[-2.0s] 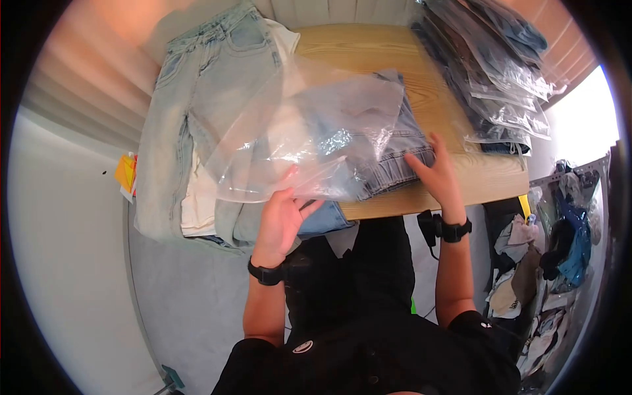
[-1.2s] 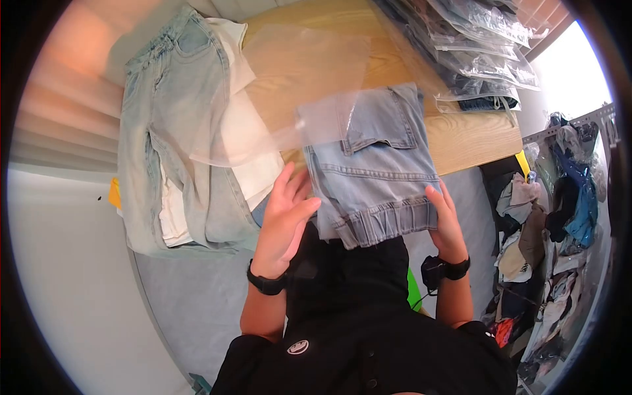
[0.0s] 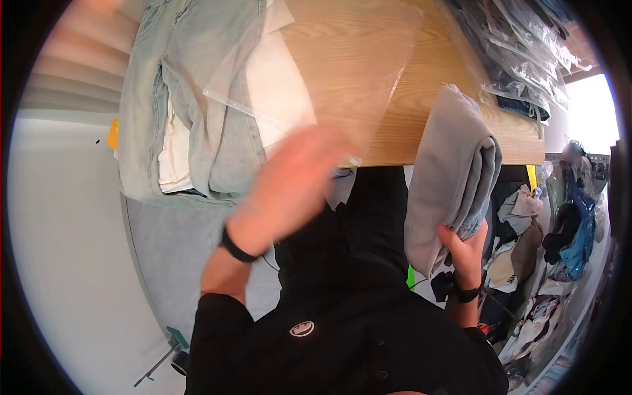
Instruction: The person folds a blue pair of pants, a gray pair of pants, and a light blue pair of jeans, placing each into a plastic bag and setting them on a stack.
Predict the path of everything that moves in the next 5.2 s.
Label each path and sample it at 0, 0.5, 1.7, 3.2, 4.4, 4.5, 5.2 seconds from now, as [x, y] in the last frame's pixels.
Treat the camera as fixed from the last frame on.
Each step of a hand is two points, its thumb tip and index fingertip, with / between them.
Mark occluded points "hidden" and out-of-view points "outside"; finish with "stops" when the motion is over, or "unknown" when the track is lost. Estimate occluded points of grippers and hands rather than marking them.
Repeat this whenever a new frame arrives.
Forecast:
folded gray-blue pants with elastic waistband: [452, 178] [429, 179] [409, 185] [388, 128] [368, 59] [366, 55] [358, 26]
clear plastic bag: [316, 74] [329, 68] [383, 62] [372, 62] [365, 54] [364, 53] [367, 46]
left hand: [323, 171]/[353, 150] [273, 127]/[285, 117] [345, 139]/[400, 118] [390, 189]/[405, 171] [384, 185]/[392, 153] stops
right hand: [444, 228]/[453, 199] [437, 252]/[443, 220] [431, 245]/[432, 215] [447, 185]/[434, 170] [396, 93]/[390, 94] [393, 84]/[387, 85] [393, 52]/[386, 50]

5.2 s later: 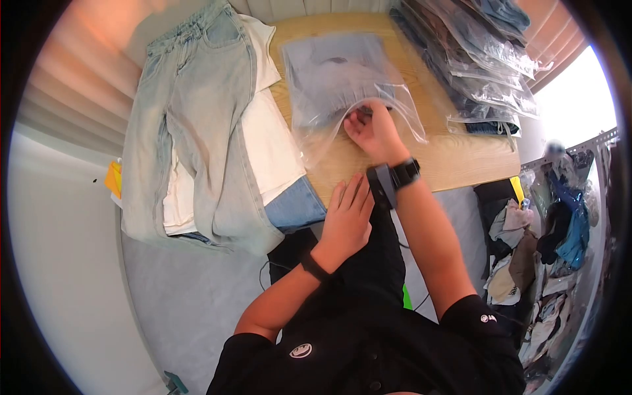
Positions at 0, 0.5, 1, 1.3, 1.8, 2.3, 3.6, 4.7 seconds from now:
folded gray-blue pants with elastic waistband: [336, 81] [341, 87] [341, 87] [341, 87] [341, 87] [344, 89] [393, 147] hidden
clear plastic bag: [344, 99] [346, 102] [349, 108] [350, 111] [351, 114] [353, 111] [403, 162] hidden
left hand: [367, 217]/[373, 192] [367, 219]/[375, 189] [366, 216]/[372, 183] [362, 208]/[364, 185] [422, 188]/[429, 205] [411, 181]/[412, 205] [423, 285]/[416, 282] [407, 186]/[401, 189]
right hand: [366, 101]/[361, 100] [371, 150]/[365, 121] [390, 174]/[385, 160] [433, 151]/[431, 164] [427, 170]/[428, 184] [424, 181]/[424, 193] [447, 182]/[421, 178] unknown

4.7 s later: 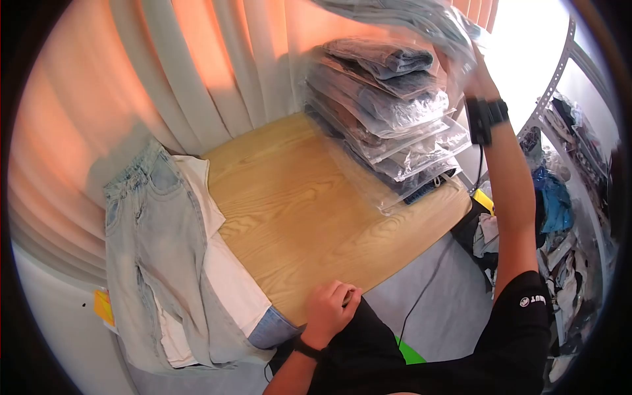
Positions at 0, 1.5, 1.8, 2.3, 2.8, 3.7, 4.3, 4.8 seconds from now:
folded gray-blue pants with elastic waistband: [405, 15] [373, 51] stops
clear plastic bag: [420, 22] [386, 49] stops
light blue faded jeans: [153, 257] [153, 257] [153, 257] [153, 257] [160, 275] [167, 355] [183, 312] [244, 303]
left hand: [360, 288]/[356, 291] [233, 331]/[211, 325] [249, 333]/[227, 326] [244, 347]/[226, 340] [231, 357]/[223, 358] outside outside outside/[195, 394]
right hand: [462, 24]/[446, 17] [324, 291]/[322, 282] [275, 311]/[267, 302] [277, 319]/[269, 311] [279, 312]/[274, 308] [243, 268]/[234, 253] [207, 237]/[207, 218] [345, 149]/[348, 130]

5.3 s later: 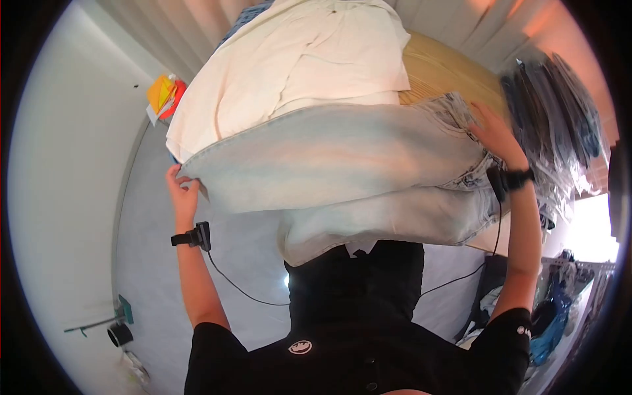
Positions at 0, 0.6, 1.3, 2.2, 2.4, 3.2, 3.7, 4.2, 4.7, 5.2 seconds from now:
light blue faded jeans: [360, 173] [372, 150] [361, 144] [353, 145] [356, 145] [361, 140] [351, 145] [358, 143] [358, 146] [349, 148]
left hand: [198, 178]/[188, 165] [119, 163]/[112, 163] [166, 154]/[175, 155] [152, 160]/[160, 158] [156, 135]/[157, 136] [219, 87]/[202, 81] [265, 241]/[272, 255] [262, 235]/[273, 237] [264, 232]/[271, 230] [150, 272]/[157, 261]
right hand: [475, 126]/[476, 103] [524, 84]/[533, 79] [486, 140]/[489, 117] [485, 185]/[486, 161] [482, 184]/[484, 159] [479, 187]/[485, 162] [504, 193]/[513, 177] [515, 171]/[503, 168] [526, 163]/[515, 158] [538, 136]/[532, 132]

